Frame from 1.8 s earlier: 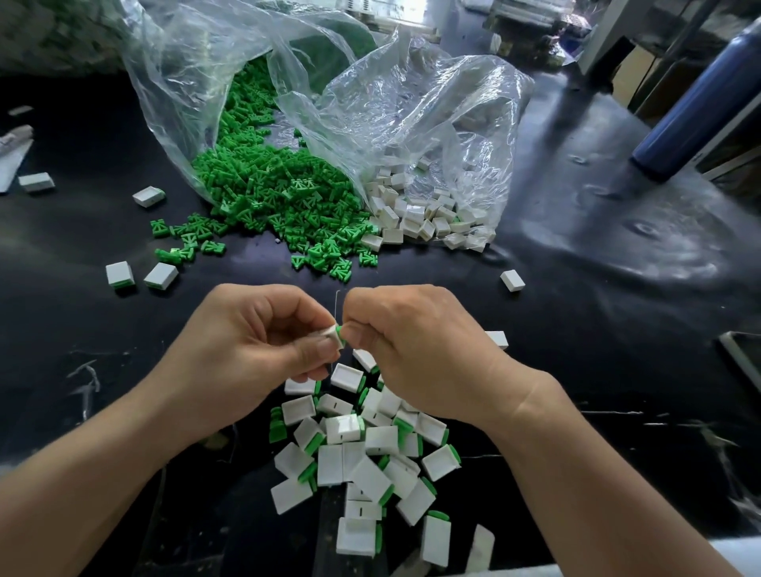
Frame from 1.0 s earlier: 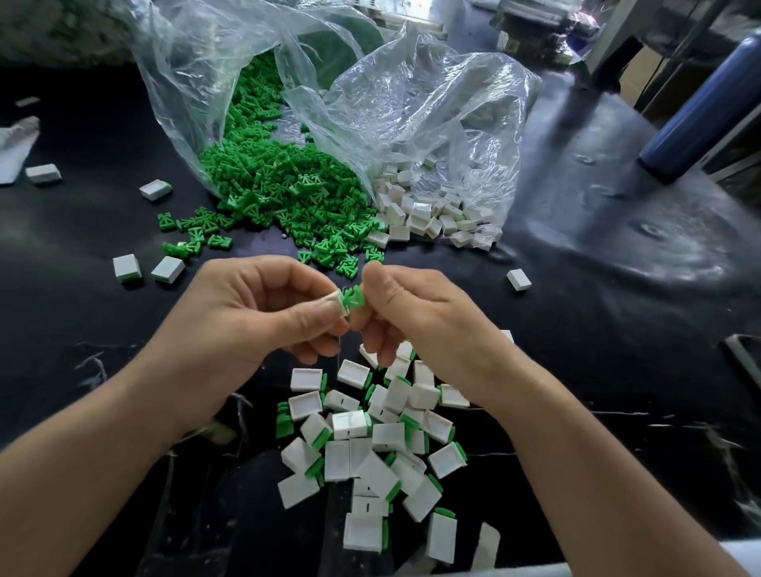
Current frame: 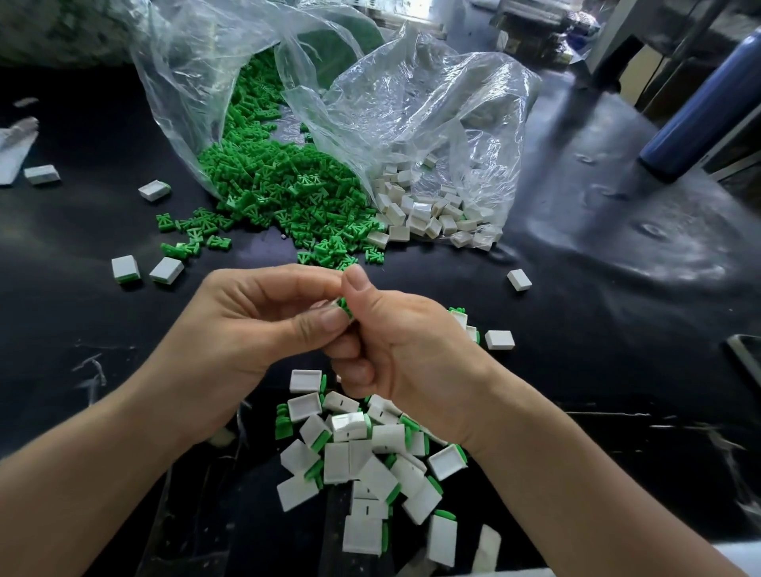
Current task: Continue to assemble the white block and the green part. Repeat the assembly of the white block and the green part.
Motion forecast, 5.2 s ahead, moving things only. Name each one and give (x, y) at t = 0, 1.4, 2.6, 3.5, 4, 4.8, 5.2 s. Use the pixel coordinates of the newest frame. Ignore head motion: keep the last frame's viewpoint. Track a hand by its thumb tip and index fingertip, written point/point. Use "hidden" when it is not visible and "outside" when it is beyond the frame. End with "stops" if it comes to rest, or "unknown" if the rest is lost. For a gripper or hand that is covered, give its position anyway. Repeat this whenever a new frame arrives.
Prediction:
white block: (334, 308) hidden hidden hidden hidden hidden (374, 361)
green plastic clip: (344, 306) (348, 304) hidden hidden hidden hidden (379, 364)
left hand: (353, 318)/(366, 298) (354, 318)/(370, 299) (338, 339)/(363, 318) (332, 333)/(359, 315) (332, 345)/(355, 318) (339, 333)/(362, 304) (395, 428)/(393, 358)
right hand: (334, 266)/(324, 327) (333, 268)/(271, 314) (314, 312)/(328, 347) (311, 308)/(332, 365) (313, 308)/(329, 357) (317, 284)/(333, 345) (432, 242)/(435, 245)

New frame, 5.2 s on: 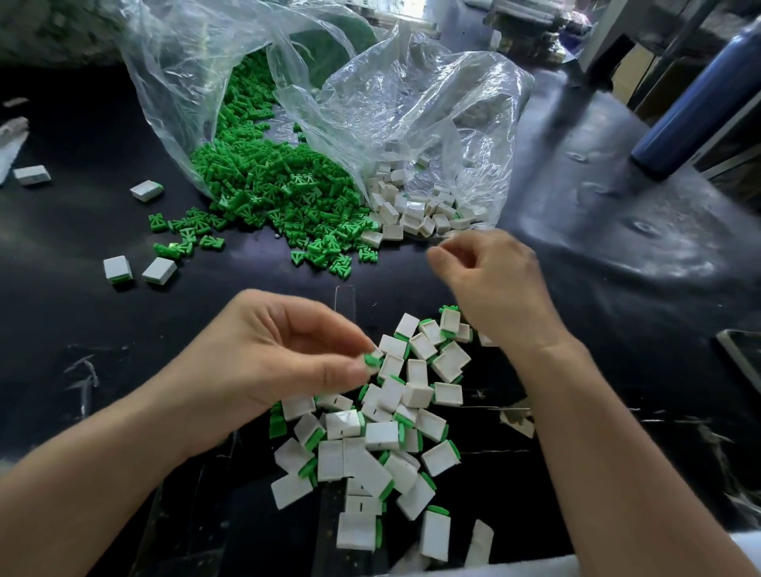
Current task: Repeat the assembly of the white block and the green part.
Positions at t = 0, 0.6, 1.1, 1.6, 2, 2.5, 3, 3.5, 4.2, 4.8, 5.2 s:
white block: (366, 359) (370, 403) stops
green plastic clip: (372, 362) (382, 417) stops
white block: hidden hidden (317, 296) (324, 312) (318, 313) (321, 308) (324, 310) (322, 305) (324, 319) (336, 300) hidden
green plastic clip: hidden hidden hidden hidden (365, 296) (353, 283) (336, 305) (332, 303) (340, 316) (347, 298) (345, 298)
left hand: (387, 425)/(385, 356) (352, 339)/(368, 307) (343, 312)/(327, 304) (330, 313)/(333, 306) (328, 322)/(341, 300) (336, 321)/(334, 306) (341, 323)/(346, 302) (334, 316)/(345, 313) (347, 341)/(350, 330) (346, 321)/(372, 302) (347, 319)/(365, 310)
right hand: (425, 240)/(428, 244) (420, 255)/(415, 244) (332, 275)/(337, 300) (336, 295)/(331, 278) (354, 295)/(347, 274) (349, 283)/(331, 276) (334, 303)/(323, 301) (332, 299)/(341, 324) (333, 319)/(341, 338) (349, 252)/(316, 334) (339, 279)/(329, 341)

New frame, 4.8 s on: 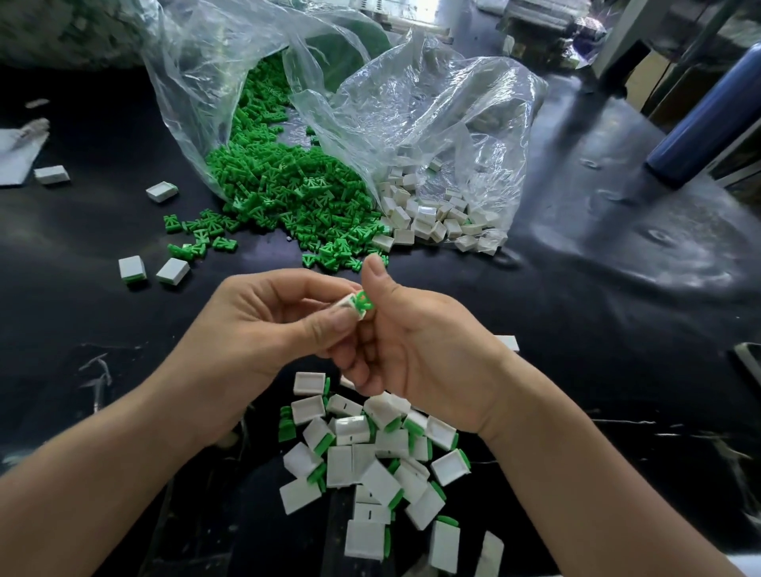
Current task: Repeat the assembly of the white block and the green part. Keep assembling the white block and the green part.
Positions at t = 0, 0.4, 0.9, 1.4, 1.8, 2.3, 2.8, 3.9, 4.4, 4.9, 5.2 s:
white block: (350, 305) hidden hidden hidden (350, 323) (346, 324) hidden (390, 386) (406, 374) stops
green plastic clip: (361, 303) (359, 303) (355, 302) (354, 301) (347, 309) hidden hidden (408, 381) hidden hidden hidden
white block: (403, 237) (403, 237) (403, 237) (403, 237) (403, 237) (403, 237) (403, 237) (403, 237) (402, 260) (402, 278) (339, 299)
left hand: (361, 327)/(385, 307) (361, 325)/(378, 315) (361, 320)/(382, 303) (361, 316)/(382, 306) (358, 347)/(383, 309) (343, 319)/(378, 313) (359, 336)/(381, 292) (398, 380)/(412, 339) (350, 301)/(360, 291) (334, 298)/(350, 285) (349, 308)/(352, 287)
right hand: (364, 257)/(329, 339) (353, 284)/(341, 346) (357, 263)/(329, 355) (353, 266)/(325, 355) (351, 268)/(341, 359) (346, 279)/(327, 357) (330, 277)/(321, 339) (384, 268)/(392, 287) (377, 262)/(399, 208) (390, 271)/(389, 244) (339, 302)/(342, 286)

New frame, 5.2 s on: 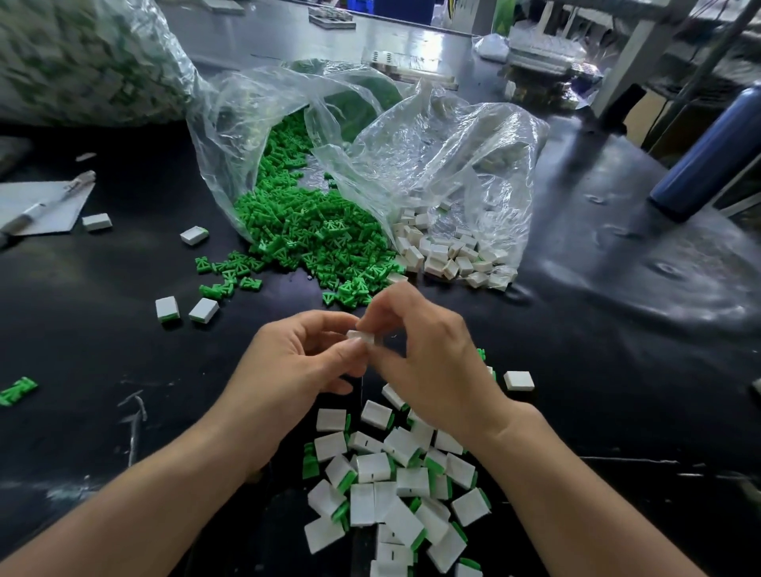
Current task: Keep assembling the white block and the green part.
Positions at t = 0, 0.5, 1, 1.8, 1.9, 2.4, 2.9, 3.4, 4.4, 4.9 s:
white block: (360, 338) (354, 343) (350, 339) (356, 341) (358, 342) (366, 347) (366, 364) (370, 350) (366, 381) (379, 348)
green plastic clip: hidden hidden (413, 325) (412, 320) (409, 329) (378, 340) (373, 361) (375, 346) (381, 341) (384, 338)
left hand: (369, 345)/(371, 325) (353, 346)/(365, 335) (358, 344)/(360, 333) (366, 354)/(368, 336) (371, 353)/(367, 343) (376, 356)/(382, 338) (376, 365)/(381, 359) (374, 355)/(378, 345) (376, 397)/(381, 395) (371, 362)/(385, 344)
right hand: (359, 340)/(362, 324) (369, 326)/(371, 280) (402, 325)/(398, 305) (416, 307)/(401, 302) (406, 312)/(397, 316) (380, 332)/(380, 335) (375, 353)/(368, 357) (371, 326)/(384, 358) (378, 374)/(382, 379) (391, 306)/(348, 376)

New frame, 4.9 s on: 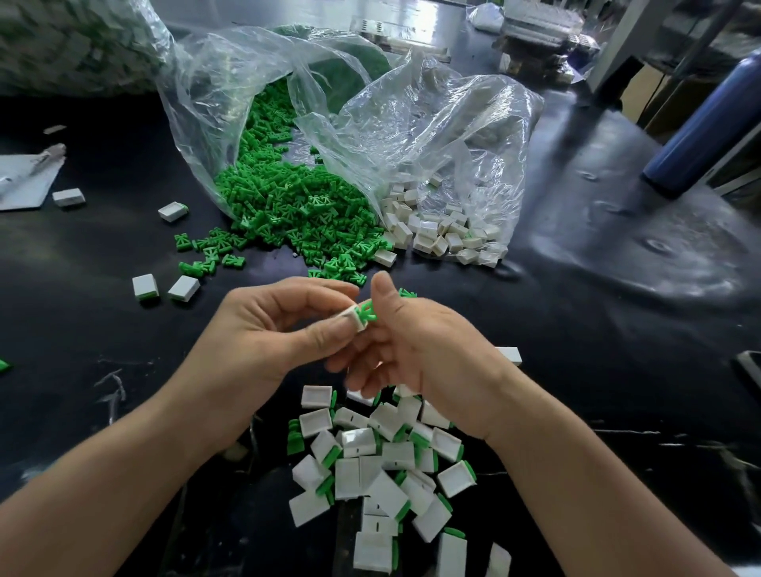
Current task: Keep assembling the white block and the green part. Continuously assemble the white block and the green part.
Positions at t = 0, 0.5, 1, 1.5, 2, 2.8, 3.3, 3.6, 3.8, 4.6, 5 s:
white block: (353, 316) (351, 322) (349, 327) (347, 332) hidden hidden hidden hidden hidden (388, 393) (388, 393)
green plastic clip: (366, 312) (359, 313) (352, 315) (346, 317) hidden hidden hidden hidden hidden (402, 395) (402, 395)
white block: (384, 257) (384, 257) (384, 257) (384, 257) (384, 257) (384, 257) (384, 257) (384, 257) (384, 257) (398, 278) (404, 287)
left hand: (352, 336)/(368, 318) (362, 336)/(379, 322) (364, 333)/(386, 325) (340, 331)/(374, 307) (348, 347)/(374, 323) (342, 343)/(368, 324) (338, 342)/(367, 326) (338, 343)/(364, 327) (349, 349)/(370, 316) (377, 342)/(398, 321) (369, 338)/(391, 320)
right hand: (373, 278)/(330, 352) (357, 297)/(346, 361) (339, 291)/(323, 364) (341, 296)/(336, 350) (343, 316)/(341, 357) (328, 319)/(323, 353) (328, 318)/(323, 354) (327, 316)/(322, 351) (329, 312)/(330, 352) (354, 294)/(372, 236) (389, 296)/(389, 256)

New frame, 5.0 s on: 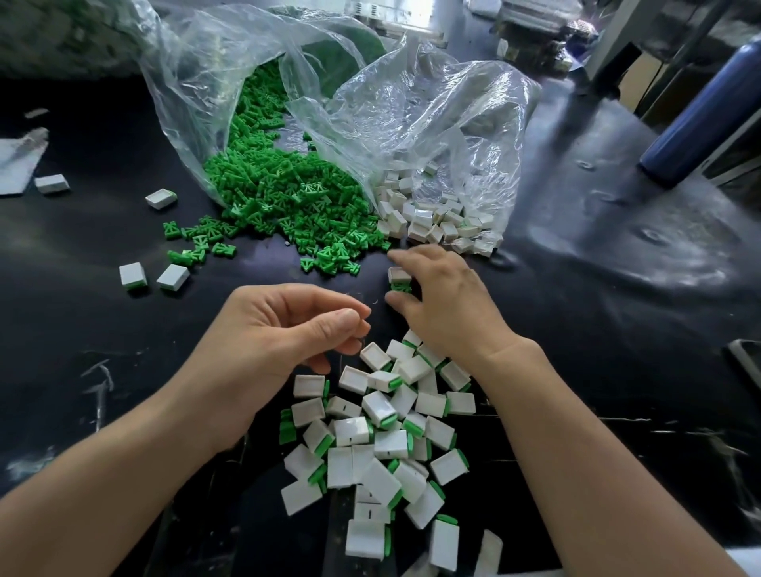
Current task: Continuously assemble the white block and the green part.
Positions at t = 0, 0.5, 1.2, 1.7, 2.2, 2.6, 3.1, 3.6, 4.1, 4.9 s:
white block: (398, 276) (397, 289) (335, 307) (337, 309) (340, 317) (338, 325) (337, 346) (348, 312) stops
green plastic clip: (402, 288) hidden hidden (364, 305) (352, 310) (346, 322) (352, 316) (359, 308) stops
left hand: (360, 327)/(384, 308) (354, 322)/(372, 314) (336, 320)/(348, 301) (344, 328)/(353, 314) (354, 332)/(362, 317) (352, 338)/(356, 332) (358, 359)/(360, 353) (371, 342)/(367, 306) (354, 331)/(372, 316) (354, 330)/(375, 306)
right hand: (383, 285)/(383, 244) (383, 294)/(371, 267) (362, 312)/(347, 276) (361, 288)/(349, 286) (350, 295)/(342, 300) (344, 310)/(355, 339) (342, 332)/(358, 345) (362, 266)/(315, 338) (338, 280)/(332, 345) (349, 258)/(316, 323)

